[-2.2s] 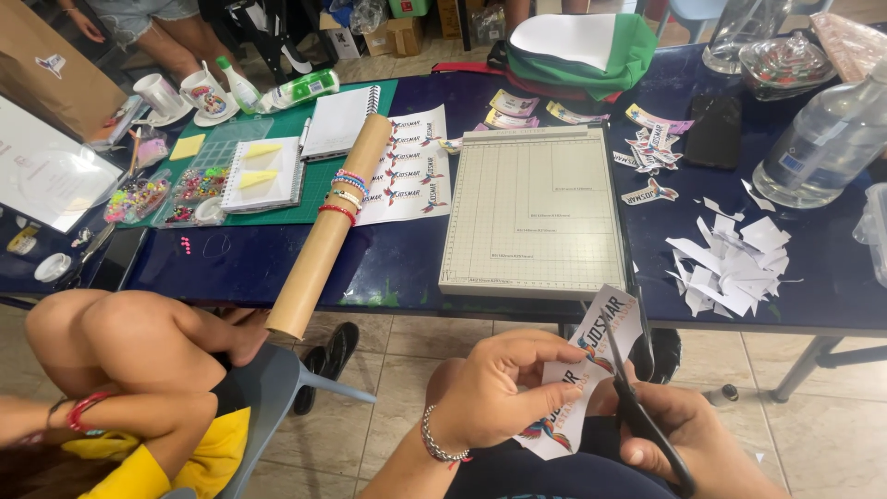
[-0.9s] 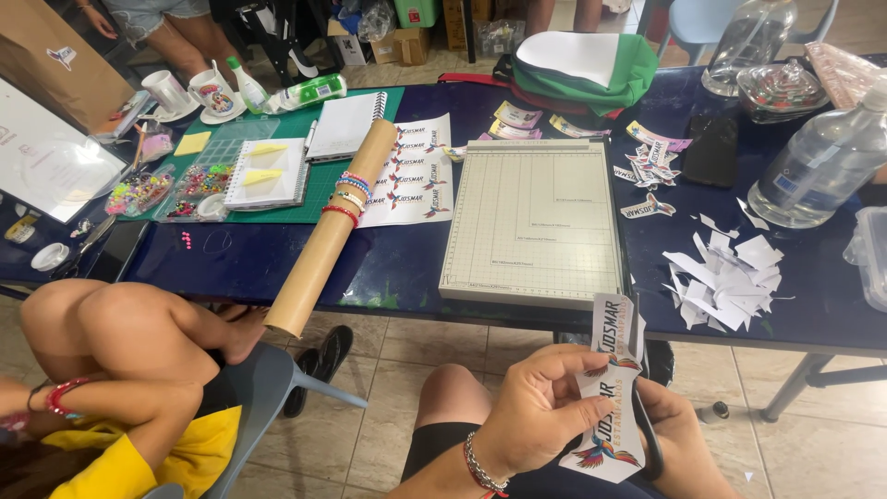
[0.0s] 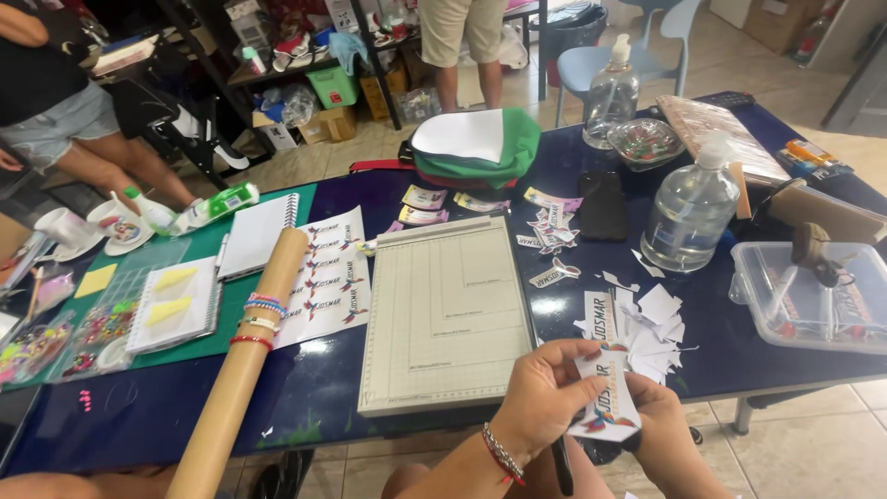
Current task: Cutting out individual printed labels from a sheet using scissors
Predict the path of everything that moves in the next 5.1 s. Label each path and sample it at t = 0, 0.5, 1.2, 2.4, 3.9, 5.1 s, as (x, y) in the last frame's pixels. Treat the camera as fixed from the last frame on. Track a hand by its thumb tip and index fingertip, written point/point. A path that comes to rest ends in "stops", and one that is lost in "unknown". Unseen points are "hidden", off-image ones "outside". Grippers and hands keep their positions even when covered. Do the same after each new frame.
black-handled scissors: (631, 423) (636, 354) (632, 439) outside outside outside
printed JOSMAR label strip: (603, 367) (575, 379) (495, 431) (426, 464) (431, 449) (462, 461)
left hand: (605, 383)/(599, 354) (574, 409)/(576, 371) (530, 469)/(523, 493) (449, 480)/outside (439, 461)/(461, 488) (459, 474)/outside
right hand: (593, 407)/(589, 383) (626, 368)/(607, 352) (571, 449)/(590, 421) outside/(507, 487) outside outside

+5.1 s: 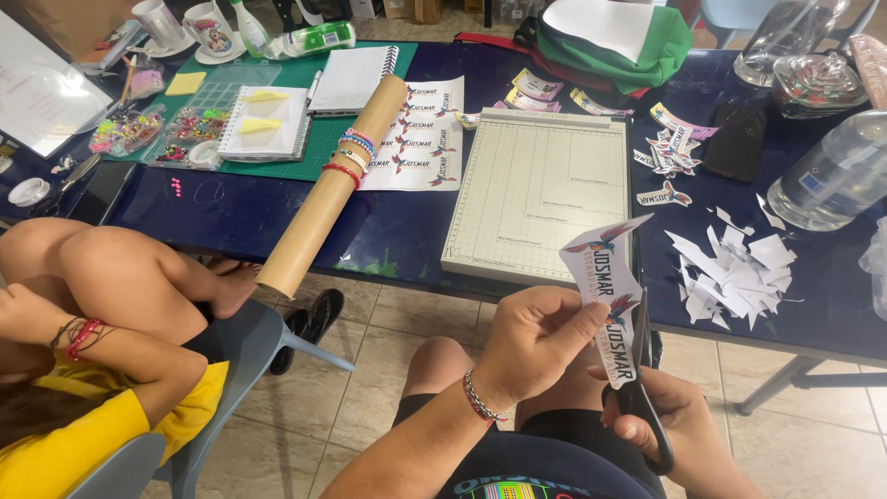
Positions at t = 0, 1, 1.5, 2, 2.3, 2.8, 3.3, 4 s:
black-handled scissors: (639, 388) (643, 383) (645, 382) (651, 380) (660, 372) (679, 363) (720, 319) (717, 282)
printed JOSMAR label strip: (607, 298) (616, 308) (619, 313) (620, 310) (626, 316) (654, 306) (721, 258) (739, 208)
left hand: (602, 308)/(579, 344) (612, 322)/(603, 343) (614, 326)/(608, 342) (618, 325)/(619, 342) (630, 330)/(623, 347) (660, 317)/(650, 333) (731, 274)/(715, 294) (751, 218)/(746, 205)
right hand: (620, 425)/(594, 376) (621, 421)/(599, 375) (619, 422)/(604, 370) (611, 415)/(609, 365) (616, 397)/(617, 370) (638, 382)/(644, 359) (682, 331)/(683, 336) (684, 291)/(682, 288)

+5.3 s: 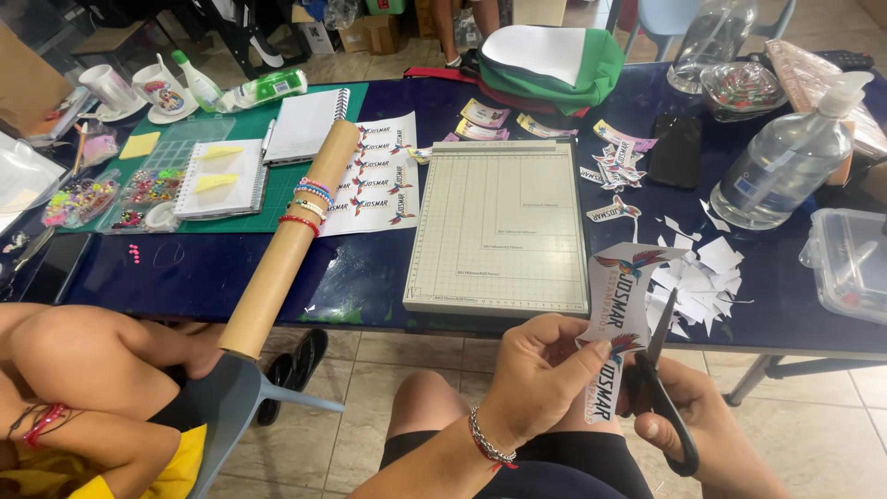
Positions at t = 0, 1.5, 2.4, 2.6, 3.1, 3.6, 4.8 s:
black-handled scissors: (651, 377) (651, 383) (638, 389) (637, 389) (631, 396) (627, 392) (625, 380)
printed JOSMAR label strip: (618, 326) (626, 323) (643, 330) (643, 335) (633, 348) (636, 356) (643, 343)
left hand: (607, 347)/(606, 334) (604, 351)/(596, 328) (581, 330)/(551, 295) (578, 330)/(548, 292) (582, 337)/(553, 293) (586, 340)/(558, 290) (595, 339)/(570, 304)
right hand: (643, 420)/(615, 361) (632, 421)/(615, 391) (626, 438)/(614, 406) (623, 444)/(613, 410) (624, 446)/(603, 409) (622, 439)/(595, 400) (616, 425)/(589, 386)

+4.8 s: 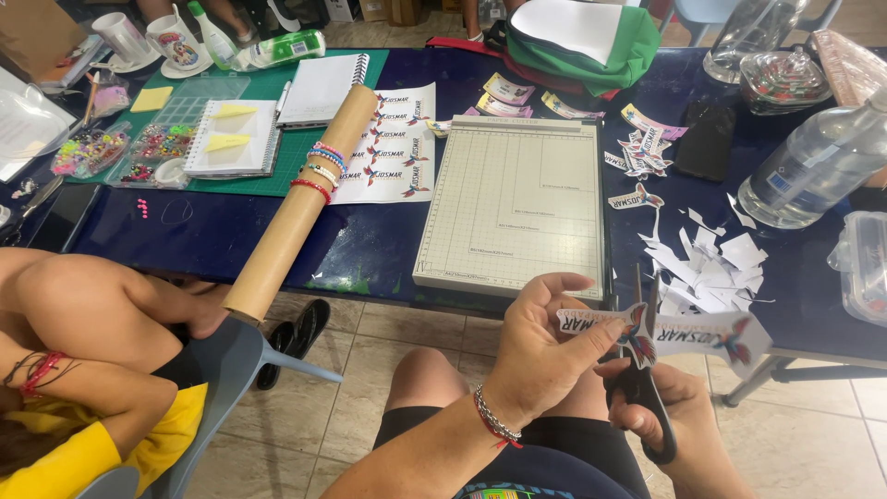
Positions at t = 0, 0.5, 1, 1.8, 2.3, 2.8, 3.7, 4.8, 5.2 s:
black-handled scissors: (642, 371) (645, 365) (646, 352) (587, 281) (681, 292) (664, 324) (625, 399) (663, 395) (660, 395)
printed JOSMAR label strip: (663, 335) (662, 342) (652, 320) (590, 234) (590, 234) (588, 233) (599, 323) (626, 344) (622, 335)
trimmed JOSMAR label: hidden hidden hidden (541, 277) (620, 191) (630, 167) stops
left hand: (619, 327)/(594, 289) (621, 334)/(598, 298) (621, 322)/(608, 312) (537, 247)/(528, 245) (610, 173)/(620, 161) (616, 237)/(611, 208) (584, 327)/(569, 300) (615, 359)/(593, 325) (606, 351)/(582, 325)
right hand: (630, 415)/(602, 374) (631, 405)/(623, 399) (625, 388)/(608, 363) (579, 308)/(586, 316) (683, 325)/(648, 318) unknown

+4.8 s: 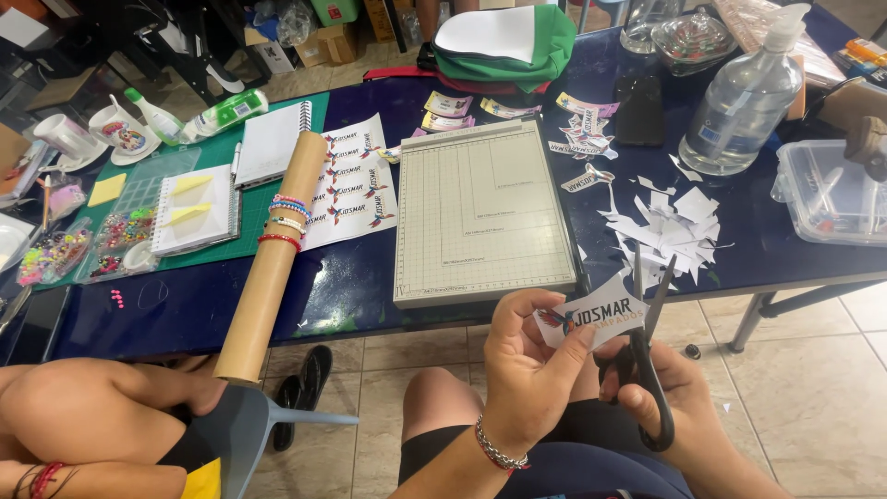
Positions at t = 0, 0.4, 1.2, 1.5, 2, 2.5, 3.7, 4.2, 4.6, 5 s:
black-handled scissors: (644, 353) (640, 355) (631, 368) (638, 364) (633, 362) (619, 377) (623, 371) stops
printed JOSMAR label strip: (592, 313) (586, 306) (572, 303) (582, 305) (582, 309) (561, 295) (587, 331) (587, 333) (595, 341) (591, 343)
left hand: (587, 330)/(559, 303) (577, 324)/(549, 305) (551, 310)/(528, 299) (560, 317)/(543, 310) (588, 327)/(566, 294) (550, 302)/(533, 284) (577, 335)/(570, 306) (580, 333)/(577, 309) (592, 349)/(586, 319) (587, 350)/(583, 321)
right hand: (626, 391)/(604, 357) (624, 395)/(603, 366) (619, 412)/(601, 383) (624, 406)/(606, 380) (614, 410)/(604, 379) (605, 426)/(596, 395) (612, 417)/(588, 380) (610, 412)/(595, 386) (616, 407)/(605, 385) (606, 413)/(600, 321)

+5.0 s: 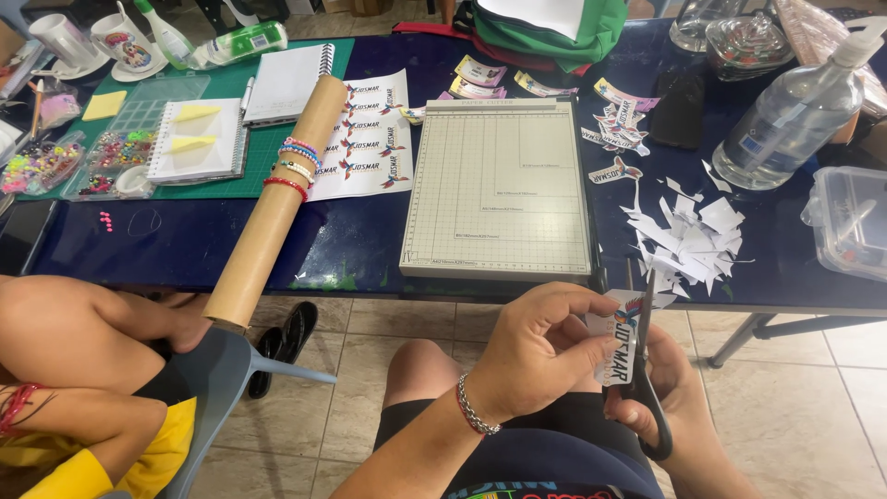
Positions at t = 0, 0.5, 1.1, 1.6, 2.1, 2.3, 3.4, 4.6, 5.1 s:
black-handled scissors: (640, 367) (644, 369) (650, 362) (671, 345) (690, 292) (689, 267) (674, 293) (682, 309) (680, 310)
printed JOSMAR label strip: (618, 338) (623, 342) (639, 345) (694, 331) (745, 246) (741, 226) (637, 258) (644, 272) (644, 271)
left hand: (610, 345)/(612, 314) (618, 349)/(617, 323) (621, 330)/(625, 317) (650, 322)/(660, 304) (698, 259)/(712, 232) (693, 234)/(707, 213) (647, 269)/(649, 245) (653, 284)/(660, 259) (651, 283)/(661, 258)
right hand: (619, 410)/(619, 318) (623, 409)/(623, 320) (634, 412)/(633, 315) (633, 363)/(640, 334) (657, 302)/(658, 311) (657, 277)/(667, 302) (667, 331)/(637, 289) (670, 349)/(638, 306) (671, 351)/(635, 304)

